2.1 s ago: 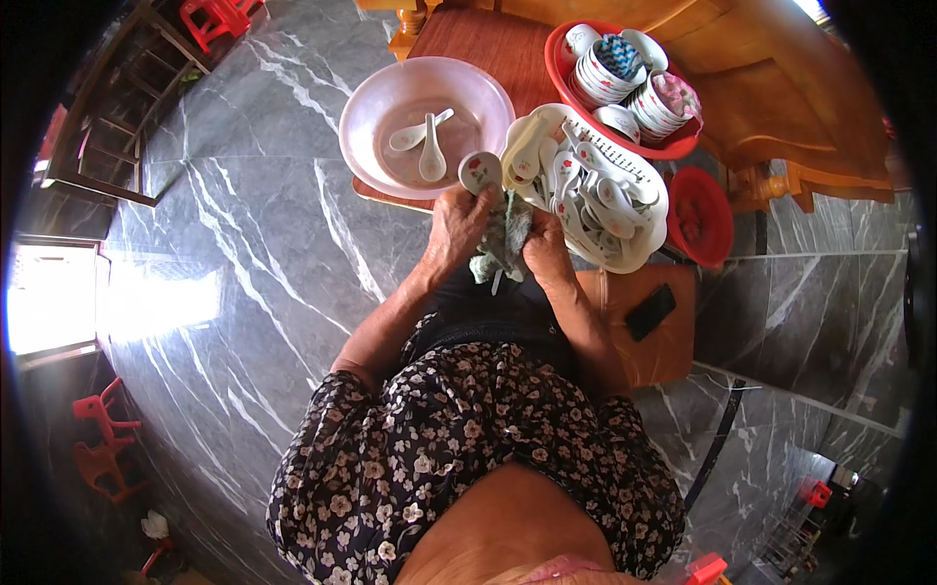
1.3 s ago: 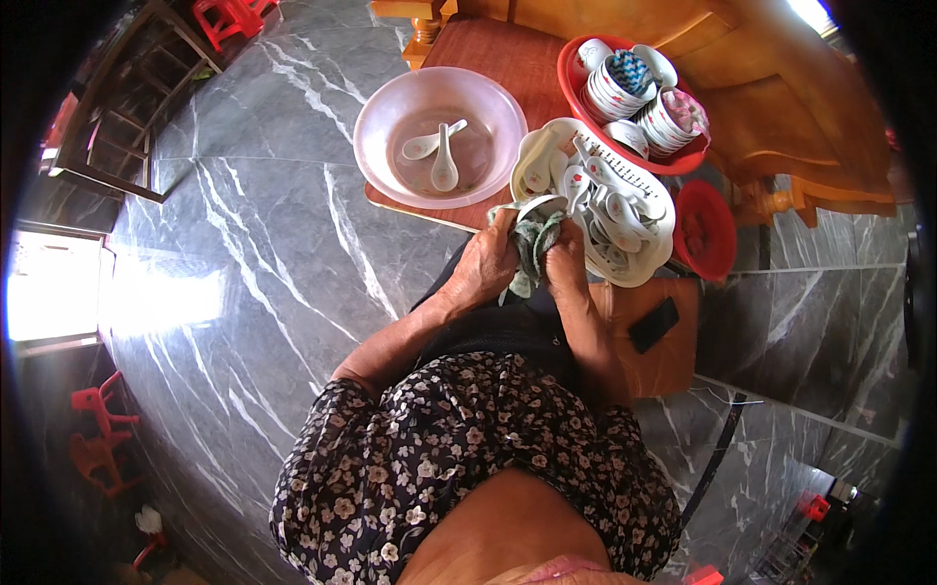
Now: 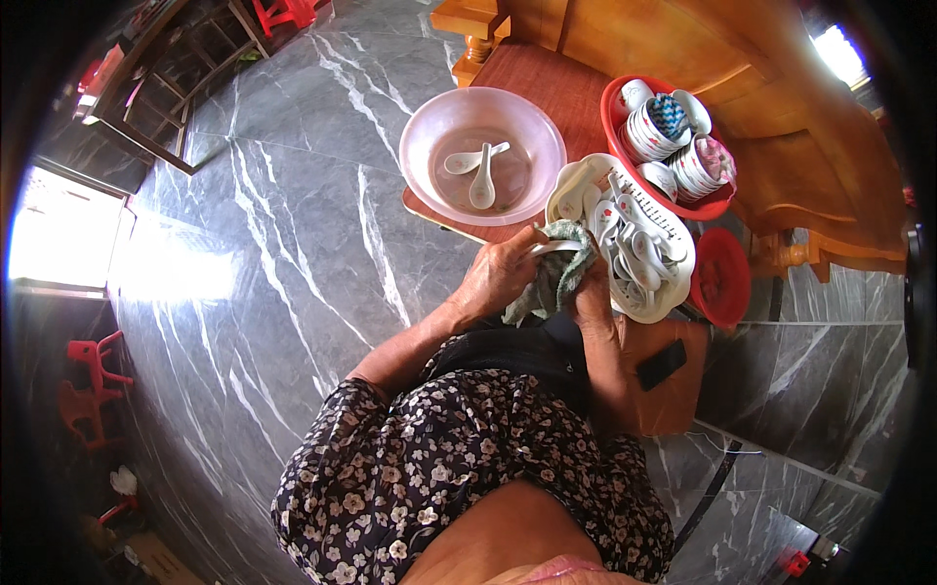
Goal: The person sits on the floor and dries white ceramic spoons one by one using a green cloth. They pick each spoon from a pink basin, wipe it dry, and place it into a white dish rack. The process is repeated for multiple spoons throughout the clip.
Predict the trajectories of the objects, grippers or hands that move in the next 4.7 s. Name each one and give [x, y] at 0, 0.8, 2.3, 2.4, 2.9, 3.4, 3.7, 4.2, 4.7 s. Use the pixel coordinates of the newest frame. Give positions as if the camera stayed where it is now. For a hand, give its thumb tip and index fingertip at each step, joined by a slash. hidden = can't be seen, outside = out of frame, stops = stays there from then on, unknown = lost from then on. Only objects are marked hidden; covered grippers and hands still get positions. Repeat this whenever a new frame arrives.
green patterned cloth: [556, 272] [554, 276] [592, 252] [595, 251] [578, 254] [559, 262] [537, 281] [519, 300] [527, 287]
white ceramic spoon: [553, 247] [539, 265] [554, 267] [556, 264] [563, 249] [571, 234] [548, 235] [509, 238] [527, 244]
left hand: [533, 257]/[542, 243] [542, 271]/[539, 247] [550, 278]/[545, 273] [554, 284]/[547, 281] [564, 294]/[543, 295] [562, 296]/[546, 275] [538, 241]/[522, 234] [501, 212]/[497, 210] [520, 237]/[520, 232]
right hand: [562, 255]/[562, 233] [563, 270]/[568, 260] [601, 246]/[607, 229] [606, 245]/[610, 230] [587, 248]/[588, 234] [563, 259]/[557, 251] [546, 269]/[534, 267] [525, 289]/[518, 291] [533, 275]/[527, 272]

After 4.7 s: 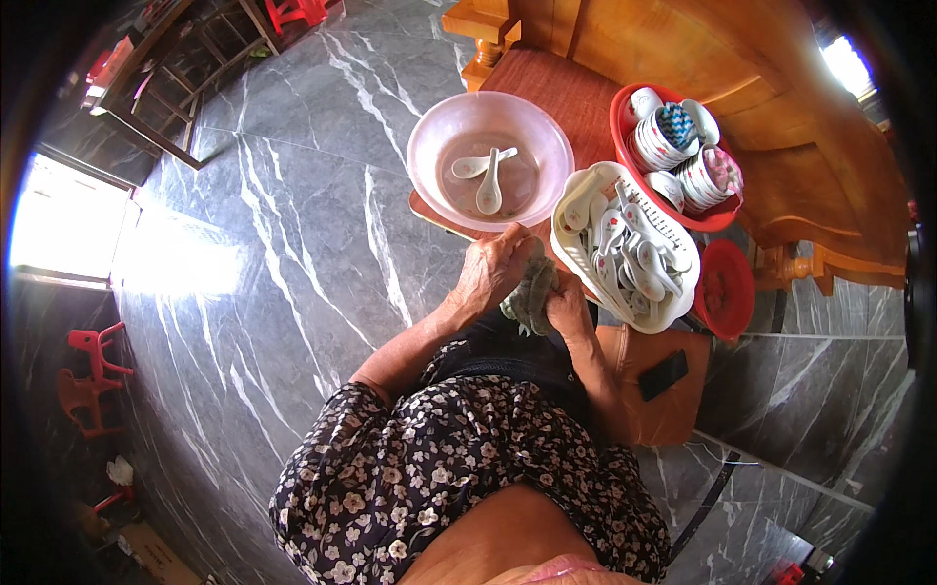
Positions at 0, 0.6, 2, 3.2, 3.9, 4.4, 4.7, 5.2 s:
green patterned cloth: [531, 294] [542, 299] [549, 295] [532, 296] [551, 276] [543, 290] [545, 290] [555, 278]
white ceramic spoon: [533, 252] hidden hidden hidden hidden [538, 224] [538, 225] [550, 261]
left hand: [526, 245]/[527, 239] [534, 256]/[528, 254] [540, 259]/[534, 260] [527, 234]/[524, 235] [551, 235]/[544, 236] [528, 200]/[526, 197] [527, 195]/[524, 195] [556, 229]/[549, 231]
right hand: [538, 283]/[532, 280] [540, 279]/[532, 276] [546, 275]/[542, 271] [538, 279]/[532, 281] [552, 261]/[543, 256] [548, 273]/[543, 272] [549, 276]/[544, 277] [559, 267]/[554, 265]

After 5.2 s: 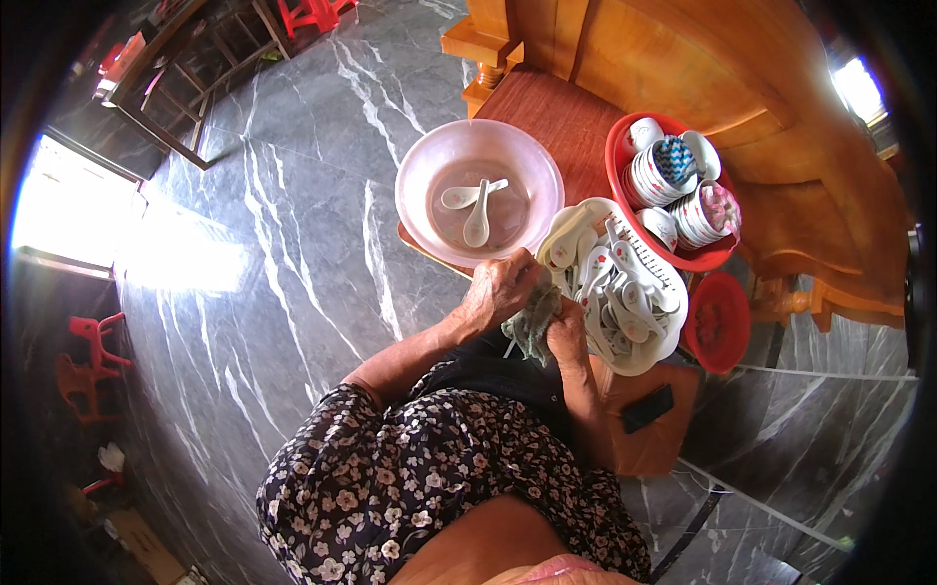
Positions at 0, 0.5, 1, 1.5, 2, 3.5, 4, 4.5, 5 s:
green patterned cloth: [534, 317] [543, 311] [516, 331] [523, 320] [541, 314] [530, 314] [524, 319] [512, 328] [518, 317]
white ceramic spoon: [528, 303] [536, 338] [508, 262] [531, 274] [537, 345] hidden hidden [505, 260] [521, 269]
left hand: [536, 271]/[529, 271] [533, 275]/[528, 276] [497, 232]/[494, 231] [522, 265]/[518, 266] [538, 280]/[531, 282] [529, 273]/[522, 274] [525, 272]/[521, 273] [494, 233]/[492, 233] [512, 263]/[508, 262]
right hand: [538, 307]/[534, 304] [543, 298]/[533, 293] [526, 316]/[518, 315] [530, 306]/[523, 304] [542, 300]/[536, 295] [531, 302]/[526, 300] [529, 304]/[521, 297] [521, 312]/[513, 311] [526, 301]/[519, 301]

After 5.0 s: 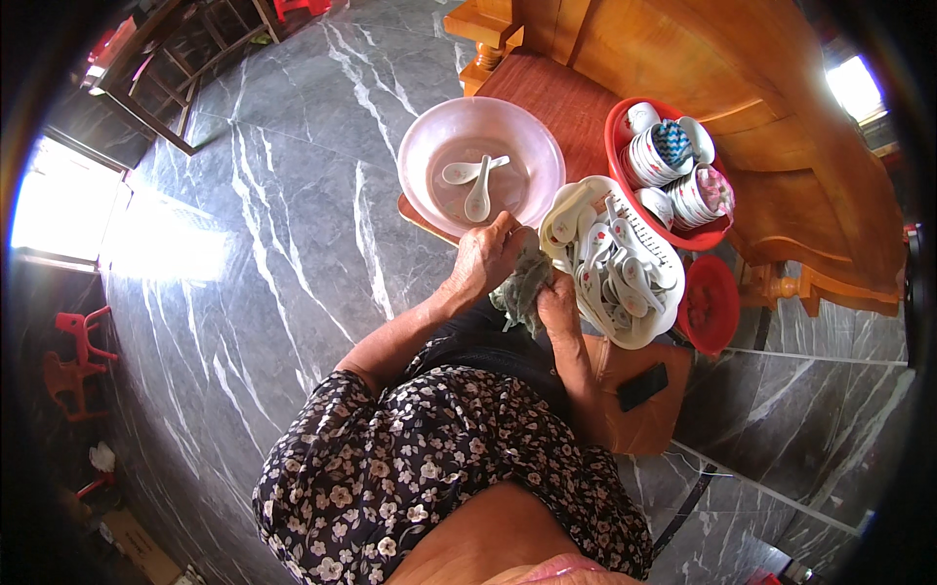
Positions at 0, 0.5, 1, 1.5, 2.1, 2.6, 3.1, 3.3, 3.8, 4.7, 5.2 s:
green patterned cloth: [523, 290] [529, 288] [550, 284] [556, 279] [563, 271] [571, 269] [548, 288] [546, 290] [555, 281] [622, 317] [652, 341]
white ceramic spoon: [527, 241] [528, 246] [513, 242] [554, 252] [557, 260] [528, 285] [561, 248] [564, 250] [531, 282] [502, 200] [506, 203]
left hand: [519, 234]/[514, 233] [521, 243]/[519, 232] [496, 228]/[496, 223] [534, 273]/[531, 270] [529, 275]/[528, 272] [527, 290]/[520, 291] [538, 276]/[532, 273] [536, 270]/[528, 267] [516, 288]/[511, 284] [482, 195]/[476, 194] [555, 204]/[540, 194]
right hand: [531, 274]/[523, 274] [535, 276]/[528, 272] [562, 269]/[555, 267] [562, 267]/[556, 259] [570, 266]/[569, 255] [586, 262]/[585, 252] [554, 272]/[549, 263] [548, 275]/[543, 266] [566, 275]/[565, 262] [654, 318]/[644, 297] [680, 342]/[662, 313]

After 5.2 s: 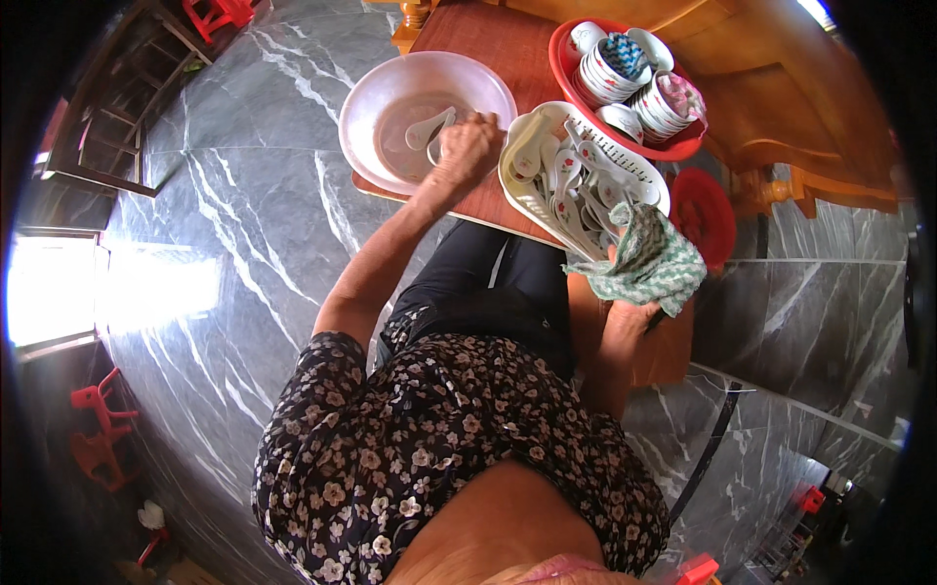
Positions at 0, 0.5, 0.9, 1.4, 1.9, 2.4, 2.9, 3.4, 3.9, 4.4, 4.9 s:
green patterned cloth: [647, 263] [632, 262] [610, 241] [575, 241] [572, 250] [561, 246] [556, 247] [561, 248] [604, 232] [582, 231] [581, 234]
white ceramic spoon: hidden hidden [566, 180] [557, 203] [543, 194] [545, 189] [544, 197] [532, 192] [572, 230] [572, 200] [572, 202]
left hand: [511, 138]/[493, 133] [561, 186]/[549, 183] [533, 167]/[521, 169] [547, 200]/[543, 205] [531, 174]/[530, 179] [548, 187]/[529, 191] [548, 195]/[537, 206] [519, 163]/[514, 181] [552, 257]/[545, 266] [549, 241]/[543, 242] [540, 237]/[537, 231]
right hand: [678, 259]/[652, 231] [668, 260]/[639, 228] [624, 223]/[620, 204] [564, 225]/[555, 211] [568, 245]/[563, 221] [549, 244]/[554, 220] [538, 236]/[540, 216] [557, 233]/[568, 209] [600, 231]/[604, 216] [577, 218]/[580, 206] [593, 222]/[591, 208]

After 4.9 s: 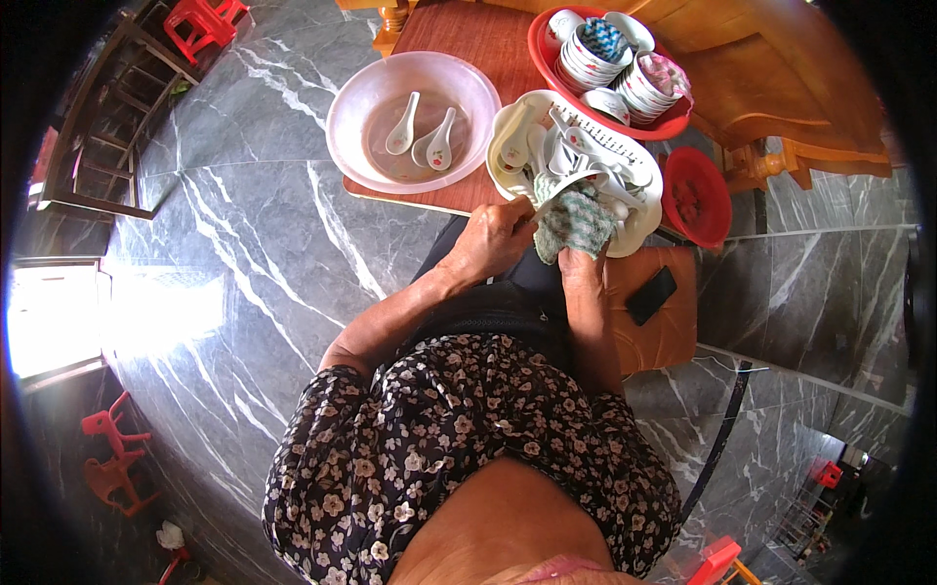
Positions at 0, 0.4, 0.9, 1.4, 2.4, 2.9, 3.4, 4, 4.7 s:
green patterned cloth: [574, 219] [594, 209] [565, 216] [556, 219] [575, 210] [559, 214] [524, 217] [517, 240] [534, 216]
white ceramic spoon: [561, 187] [556, 203] [554, 189] [559, 177] [535, 210] [563, 162] [512, 161] [491, 161] [523, 264]
left hand: [531, 224]/[528, 219] [533, 238]/[528, 244] [532, 230]/[527, 236] [522, 218]/[516, 222] [519, 233]/[512, 239] [528, 217]/[528, 219] [514, 165]/[499, 160] [483, 138]/[476, 139] [509, 188]/[504, 191]
right hand: [584, 207]/[582, 193] [598, 199]/[599, 184] [564, 196]/[566, 182] [567, 205]/[563, 188] [577, 196]/[578, 176] [546, 205]/[551, 186] [505, 205]/[507, 198] [521, 215]/[512, 208] [534, 199]/[509, 191]

